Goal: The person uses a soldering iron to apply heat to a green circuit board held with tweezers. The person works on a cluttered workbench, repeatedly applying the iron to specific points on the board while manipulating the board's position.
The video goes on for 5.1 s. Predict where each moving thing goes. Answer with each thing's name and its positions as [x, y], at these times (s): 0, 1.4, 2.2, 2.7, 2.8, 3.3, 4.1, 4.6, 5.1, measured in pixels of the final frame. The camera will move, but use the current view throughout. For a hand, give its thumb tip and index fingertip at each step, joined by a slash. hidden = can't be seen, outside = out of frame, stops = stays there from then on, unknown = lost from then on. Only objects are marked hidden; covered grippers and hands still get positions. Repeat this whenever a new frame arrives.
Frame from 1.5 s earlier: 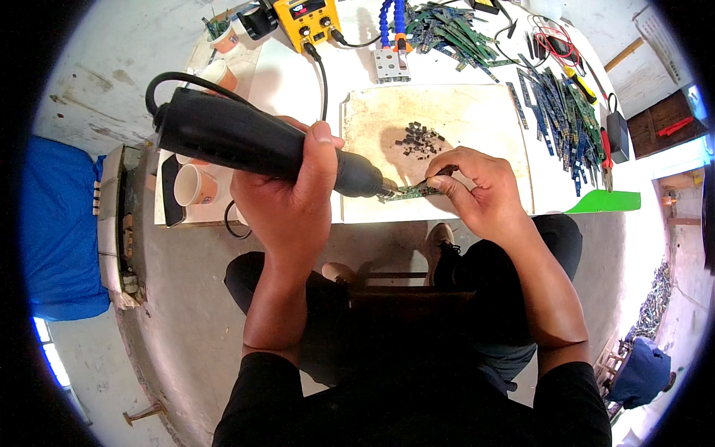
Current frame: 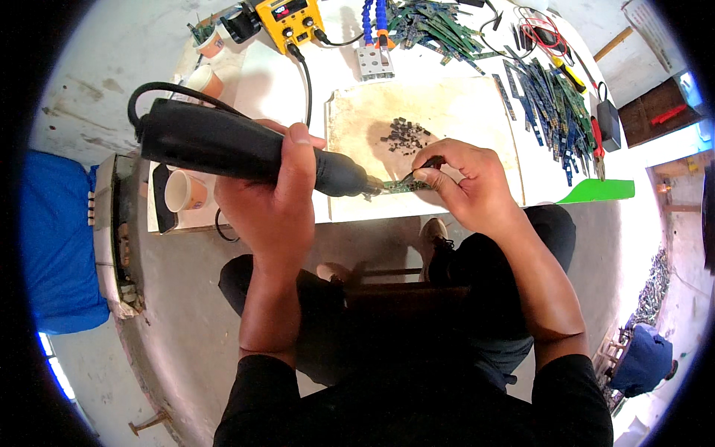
black hot air gun: [248, 151] [257, 155] [255, 153] [254, 150] [257, 149] [246, 150] [244, 152] [243, 154] [245, 174]
black tweezers: [419, 170] [429, 175] [429, 174] [424, 173] [425, 171] [421, 173] [424, 161] [410, 140] [447, 129]
left hand: [297, 128]/[299, 131] [316, 133]/[317, 139] [316, 135]/[316, 139] [308, 130]/[306, 131] [310, 128]/[310, 132] [302, 131]/[301, 131] [298, 132]/[300, 133] [295, 131]/[293, 131] [289, 144]/[293, 149]
right hand: [423, 175]/[422, 167] [429, 175]/[433, 169] [431, 175]/[433, 170] [427, 178]/[425, 168] [428, 177]/[426, 167] [423, 179]/[422, 170] [430, 165]/[429, 158] [410, 147]/[412, 138] [446, 131]/[447, 121]

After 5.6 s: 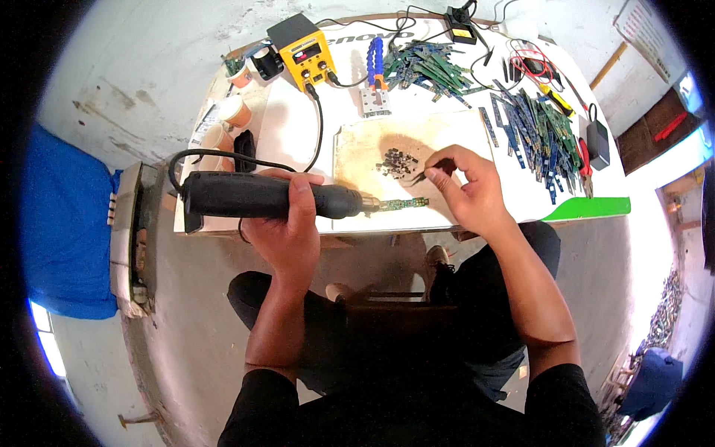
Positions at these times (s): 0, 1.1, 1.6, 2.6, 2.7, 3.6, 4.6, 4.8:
black hot air gun: [271, 198] [281, 172] [267, 171] [276, 164] [275, 164] [281, 164] stops
black tweezers: [430, 172] [441, 178] [428, 187] [416, 196] [415, 196] [415, 195] [425, 187] [423, 193]
left hand: [298, 177]/[295, 175] [316, 156]/[311, 153] [312, 154]/[304, 151] [318, 150]/[315, 151] [318, 149]/[314, 150] [322, 152]/[322, 155] stops
right hand: [431, 172]/[431, 166] [442, 180]/[441, 174] [430, 192]/[428, 184] [418, 201]/[417, 193] [419, 201]/[416, 193] [419, 199]/[417, 193] [427, 190]/[425, 185] [426, 196]/[425, 190]

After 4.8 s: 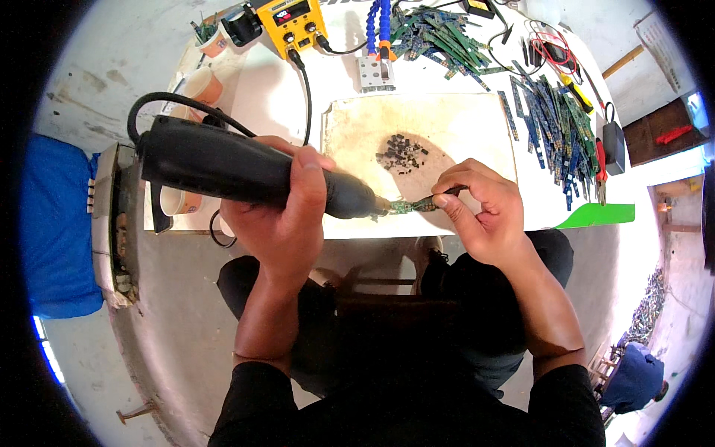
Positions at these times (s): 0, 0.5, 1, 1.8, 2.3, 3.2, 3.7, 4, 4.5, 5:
black hot air gun: [255, 172] [263, 168] [264, 165] [263, 165] [261, 164] [266, 164] stops
left hand: [306, 151]/[302, 148] [320, 151]/[315, 149] [323, 147]/[322, 149] stops

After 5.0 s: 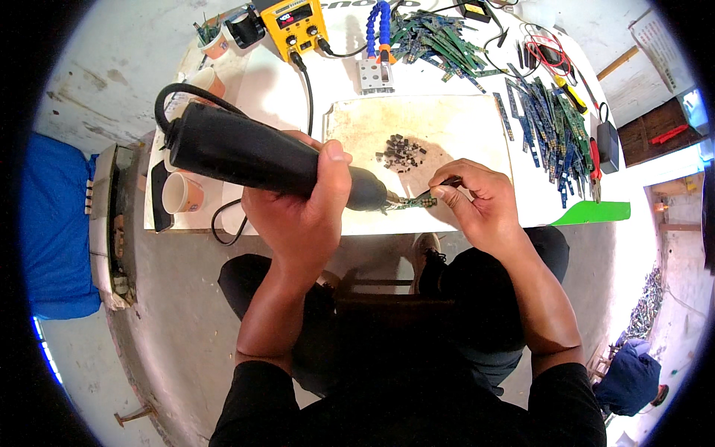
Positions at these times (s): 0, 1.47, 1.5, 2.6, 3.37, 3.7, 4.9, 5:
black hot air gun: [274, 160] [275, 159] [281, 162] [284, 174] [262, 160] stops
left hand: [335, 146]/[327, 150] [330, 144]/[331, 152] [330, 145]/[330, 153] [327, 141]/[327, 147] [318, 141]/[318, 147] stops

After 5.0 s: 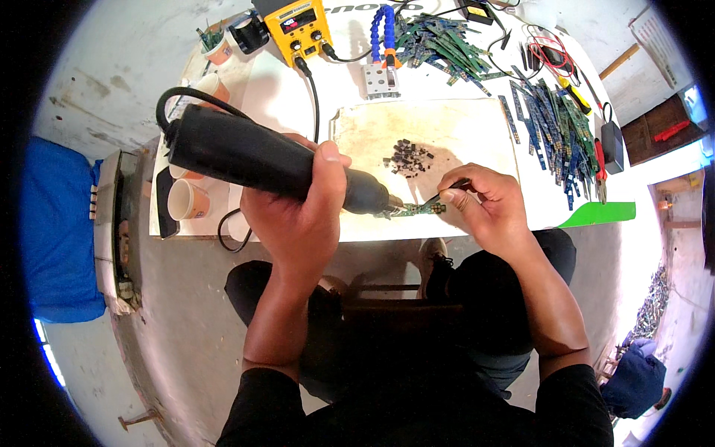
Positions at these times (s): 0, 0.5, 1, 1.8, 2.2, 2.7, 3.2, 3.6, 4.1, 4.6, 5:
black hot air gun: [273, 162] [271, 160] [280, 141] [288, 143] [287, 142] [284, 141] [281, 142] stops
left hand: [328, 146]/[325, 149] [324, 146]/[320, 146] [335, 148]/[334, 151] [337, 150]/[333, 147] [338, 148]/[331, 145] [341, 152]/[339, 149] [340, 152]/[339, 149] [344, 154]/[341, 153] [338, 152]/[336, 154] stops

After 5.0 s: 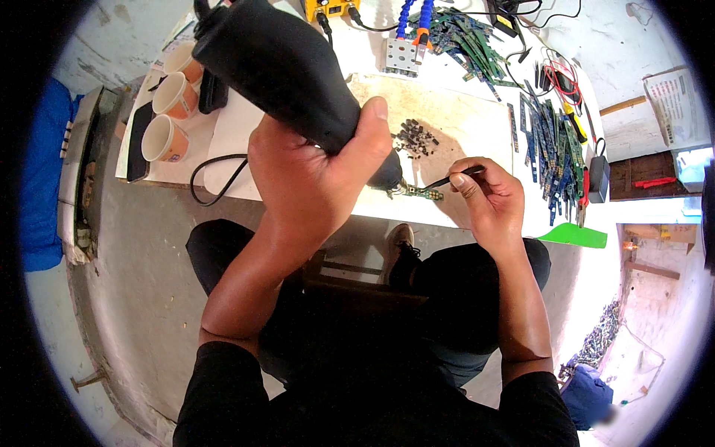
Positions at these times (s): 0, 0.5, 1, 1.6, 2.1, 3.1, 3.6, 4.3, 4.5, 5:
black hot air gun: [302, 92] [298, 91] [300, 91] [276, 105] [283, 104] [303, 101] [305, 101] stops
black tweezers: [450, 179] [451, 179] [451, 178] [436, 176] [446, 176] [457, 186] stops
left hand: [362, 112]/[359, 114] [363, 113]/[360, 114] [363, 110]/[360, 113] [337, 103]/[327, 95] [336, 101]/[329, 94] [364, 110]/[361, 106] [368, 110]/[369, 111] [374, 112]/[375, 119] [374, 114]/[375, 118] [370, 113]/[372, 114]

